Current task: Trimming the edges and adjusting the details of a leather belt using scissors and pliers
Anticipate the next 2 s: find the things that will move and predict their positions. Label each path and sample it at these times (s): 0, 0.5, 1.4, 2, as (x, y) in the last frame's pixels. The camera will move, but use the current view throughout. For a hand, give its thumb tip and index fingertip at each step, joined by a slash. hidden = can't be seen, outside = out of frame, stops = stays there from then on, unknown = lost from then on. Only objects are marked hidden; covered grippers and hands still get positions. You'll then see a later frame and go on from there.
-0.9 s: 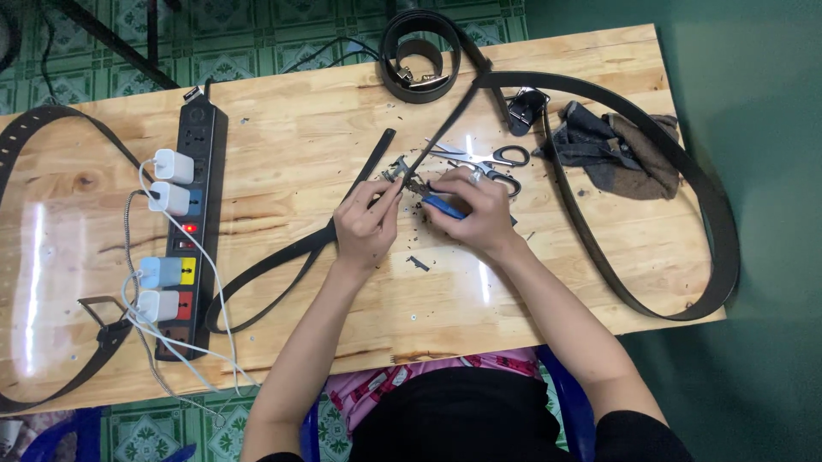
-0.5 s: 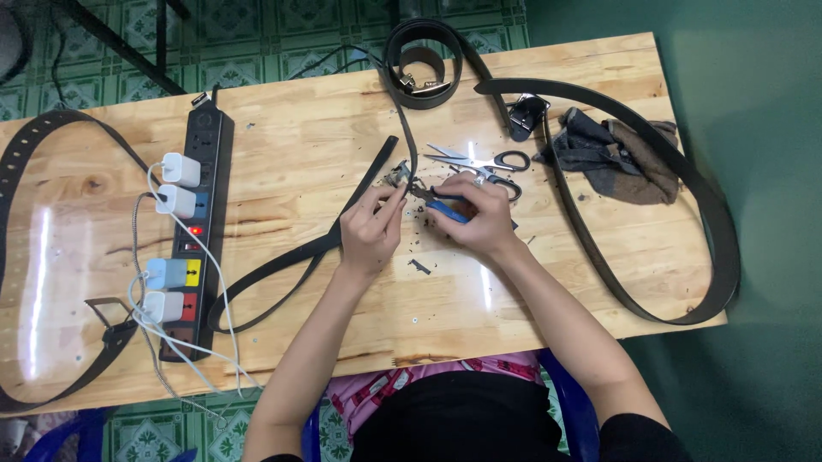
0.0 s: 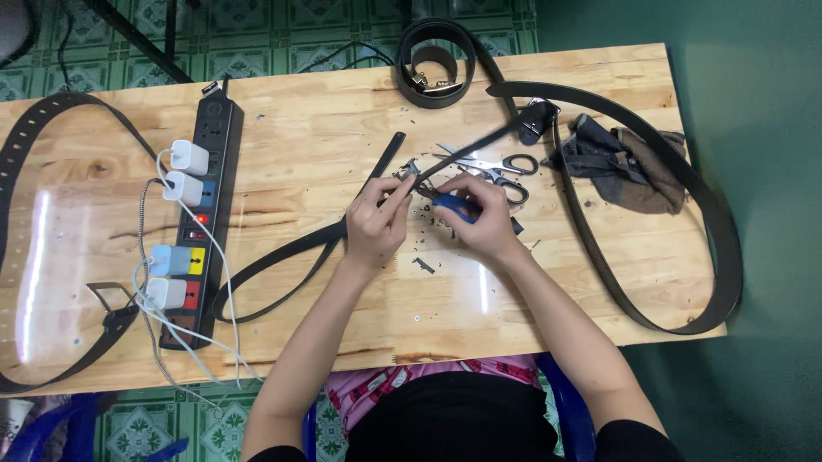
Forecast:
blue-handled pliers: (448, 203) (441, 209) (442, 228) (448, 228)
right hand: (430, 207)/(437, 188) (431, 202)/(437, 191) (439, 215)/(410, 182) (438, 208)/(415, 180)

